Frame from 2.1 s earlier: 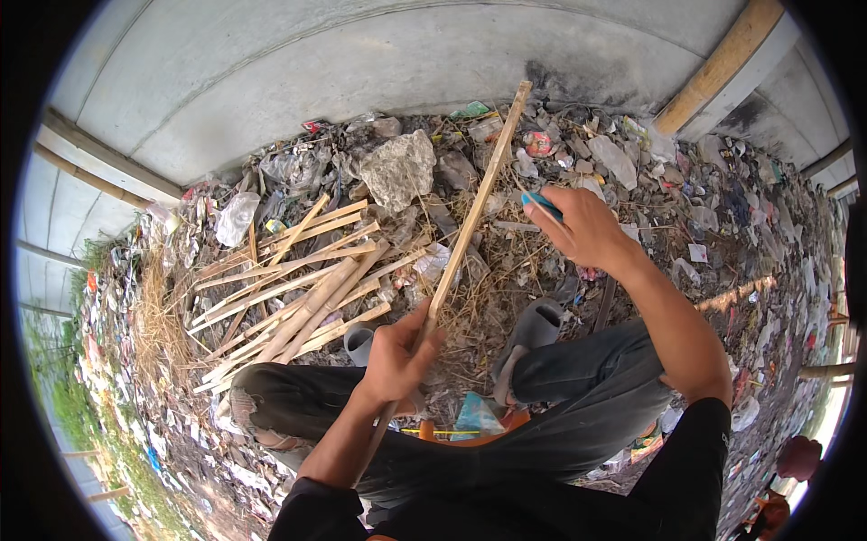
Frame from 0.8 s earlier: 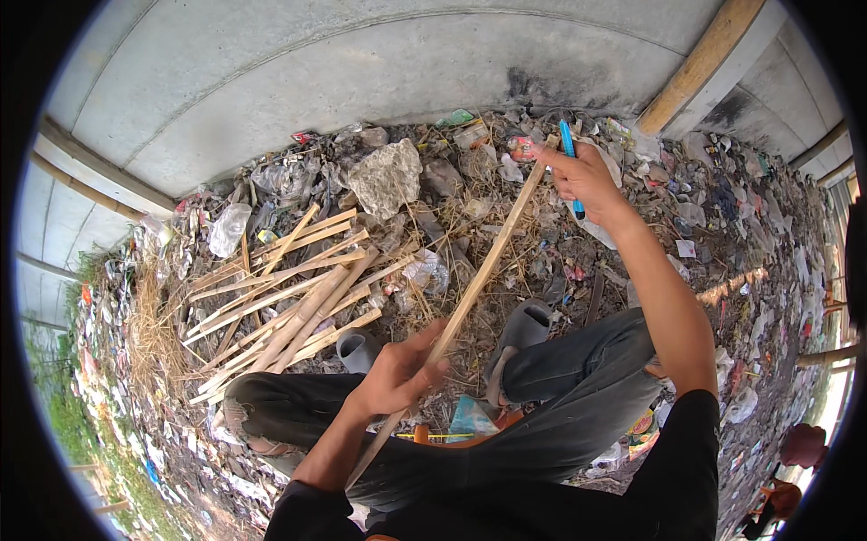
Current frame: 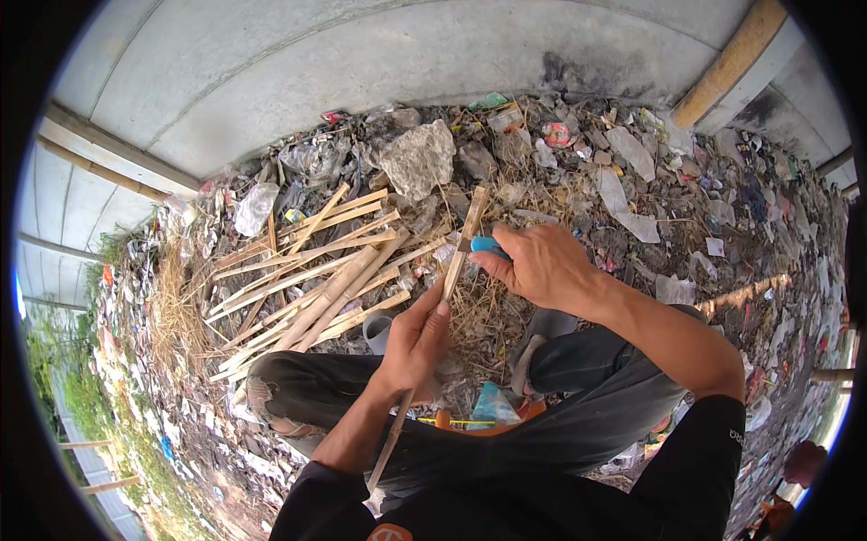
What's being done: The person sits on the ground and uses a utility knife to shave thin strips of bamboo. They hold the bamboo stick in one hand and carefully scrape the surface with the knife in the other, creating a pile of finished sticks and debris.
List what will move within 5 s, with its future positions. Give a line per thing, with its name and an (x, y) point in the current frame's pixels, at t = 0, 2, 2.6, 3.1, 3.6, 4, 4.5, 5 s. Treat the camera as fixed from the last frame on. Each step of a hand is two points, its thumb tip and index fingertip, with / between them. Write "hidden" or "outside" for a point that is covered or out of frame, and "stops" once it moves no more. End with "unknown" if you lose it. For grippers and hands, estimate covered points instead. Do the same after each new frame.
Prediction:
thin bamboo strip: (431, 331) (439, 340) (441, 332) (448, 330) (448, 336) (442, 332) (474, 320) (478, 278)
blue utility knife: (492, 248) (523, 227) (559, 180) (525, 218) (503, 235) (546, 196) (579, 182) (566, 165)
left hand: (445, 309)/(449, 278) (451, 319)/(463, 292) (450, 314)/(465, 288) (462, 317)/(475, 289) (469, 320)/(470, 292) (453, 319)/(480, 300) (467, 327)/(491, 305) (463, 321)/(481, 297)
right hand: (478, 259)/(510, 253) (504, 230)/(512, 213) (513, 197)/(530, 197) (509, 222)/(509, 208) (513, 219)/(511, 211) (505, 210)/(524, 213) (547, 164)/(547, 171) (564, 171)/(567, 191)

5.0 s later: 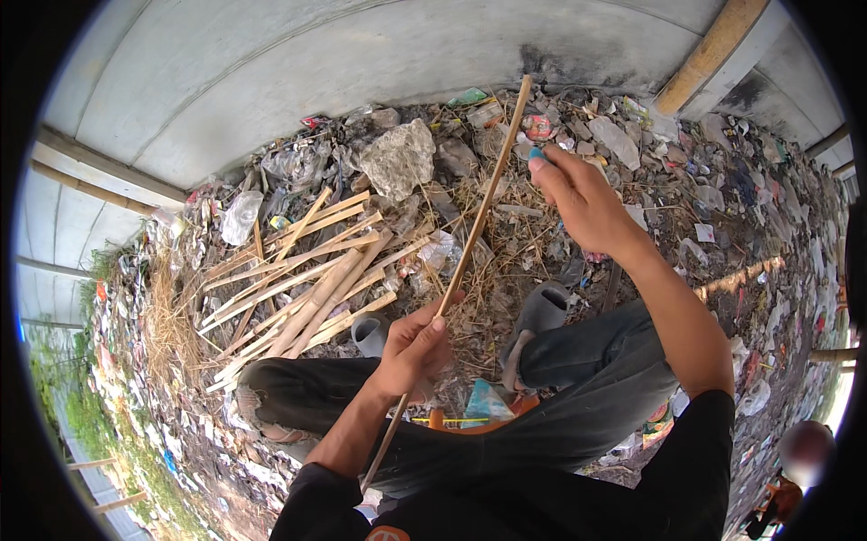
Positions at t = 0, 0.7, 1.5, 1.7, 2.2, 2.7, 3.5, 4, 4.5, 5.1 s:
thin bamboo strip: (457, 277) (436, 288) (476, 299) (490, 287) (479, 289) (452, 299) (430, 305) (425, 309) (439, 309) (443, 299)
blue utility knife: (539, 158) (448, 285) (569, 138) (574, 142) (588, 155) (511, 207) (477, 220) (474, 230) (516, 169) (508, 183)
left hand: (442, 322)/(461, 296) (431, 318)/(441, 289) (447, 361)/(461, 326) (451, 366)/(466, 330) (452, 353)/(462, 321) (444, 331)/(453, 295) (431, 335)/(434, 303) (427, 338)/(430, 305) (433, 342)/(433, 311) (444, 329)/(437, 300)
right hand: (537, 165)/(543, 184) (446, 292)/(468, 294) (564, 125)/(564, 150) (606, 108)/(598, 133) (557, 128)/(560, 150) (475, 228)/(499, 231) (461, 244)/(497, 254) (478, 238)/(505, 246) (498, 187)/(523, 204) (510, 186)/(535, 196)

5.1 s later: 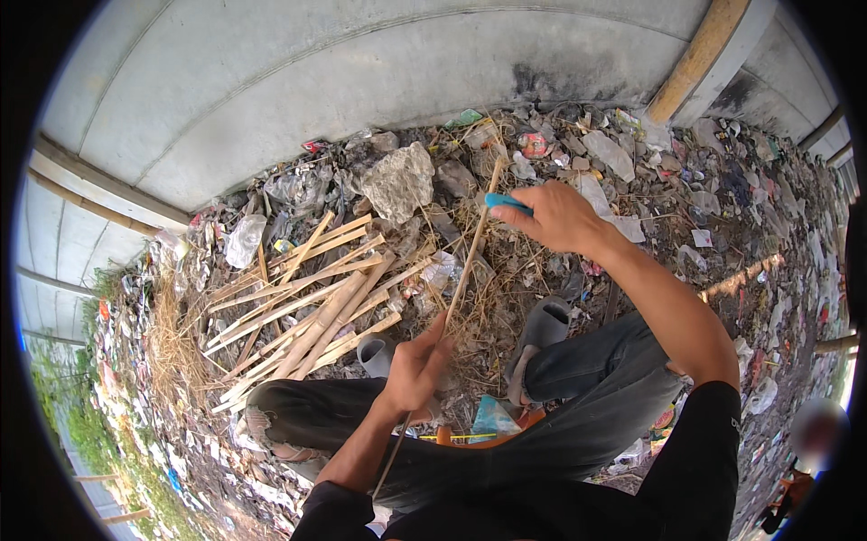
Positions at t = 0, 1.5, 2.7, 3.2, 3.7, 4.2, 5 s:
thin bamboo strip: (447, 318) (467, 303) (454, 299) (454, 302) (470, 302) (472, 303) (481, 305)
blue utility knife: (505, 203) (536, 179) (515, 170) (534, 155) (562, 144) (583, 164) (696, 148)
left hand: (449, 347)/(441, 318) (458, 352)/(453, 318) (444, 350)/(433, 323) (439, 358)/(428, 331) (450, 365)/(440, 336) (453, 363)/(444, 334) (314, 422)/(309, 406)
right hand: (508, 206)/(532, 215) (506, 194)/(512, 209) (513, 171)/(540, 188) (522, 164)/(547, 159) (548, 136)/(559, 135) (545, 159)/(551, 168) (688, 117)/(683, 126)

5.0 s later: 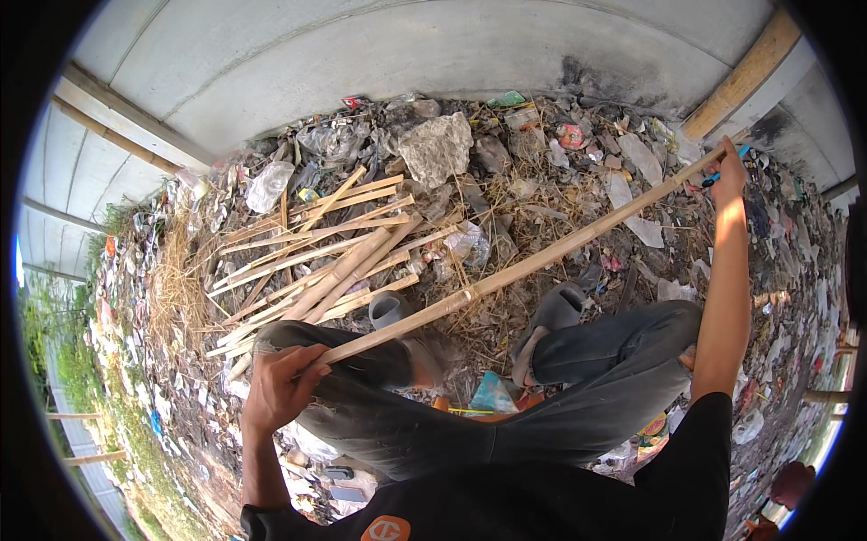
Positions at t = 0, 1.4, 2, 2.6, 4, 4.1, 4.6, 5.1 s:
thin bamboo strip: (501, 279) (681, 234) stops
blue utility knife: (726, 165) hidden (765, 237) (748, 220) (559, 179) (552, 184) (542, 171) (492, 266)
wide bamboo slat: (352, 277) (352, 277) (331, 285) (309, 252) (561, 262) (555, 258) (497, 259) (473, 241)
left hand: (325, 365)/(322, 348) (351, 280)/(344, 265) (360, 282)/(356, 270) (322, 260)/(322, 257) (491, 268)/(498, 264) (488, 271)/(494, 275) (471, 280)/(467, 263) (461, 272)/(447, 244)
right hand: (723, 135)/(717, 142) (732, 341)/(736, 347) (747, 233)/(747, 231) (722, 213)/(721, 211) (523, 198)/(539, 219) (516, 201)/(528, 218) (533, 182)/(534, 210) (482, 274)/(519, 281)

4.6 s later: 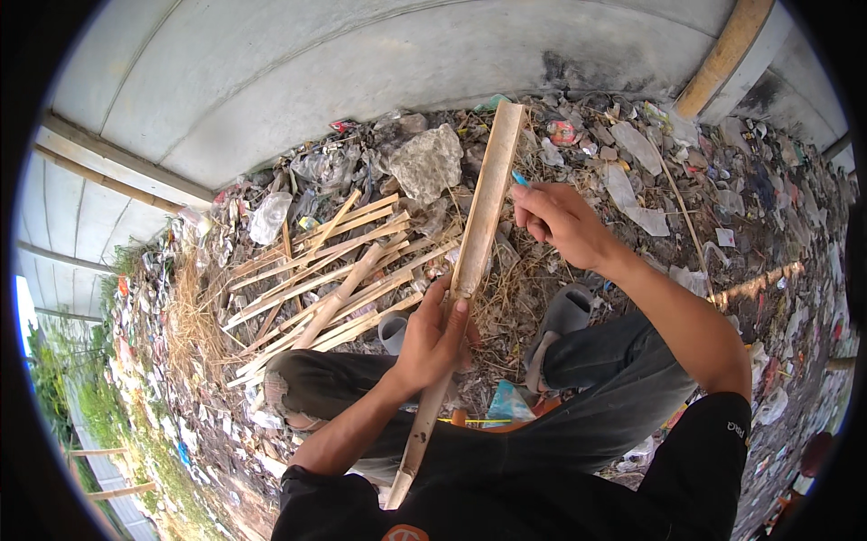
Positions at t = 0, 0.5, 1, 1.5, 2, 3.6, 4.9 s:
blue utility knife: (523, 183) (484, 285) (506, 242) (529, 196) (549, 185) (789, 197) (540, 250)
wide bamboo slat: (461, 299) (449, 287) (454, 323) (431, 301) (443, 301) (592, 343) (293, 162)
left hand: (464, 302)/(461, 283) (453, 294)/(438, 266) (450, 328)/(447, 296) (433, 304)/(426, 273) (442, 312)/(438, 280) (417, 456)/(428, 451) (390, 245)/(395, 236)
right hand: (513, 197)/(520, 224) (474, 295)/(515, 296) (607, 86)/(629, 136) (501, 215)/(527, 216) (523, 196)/(528, 217) (757, 197)/(729, 192) (537, 269)/(552, 271)

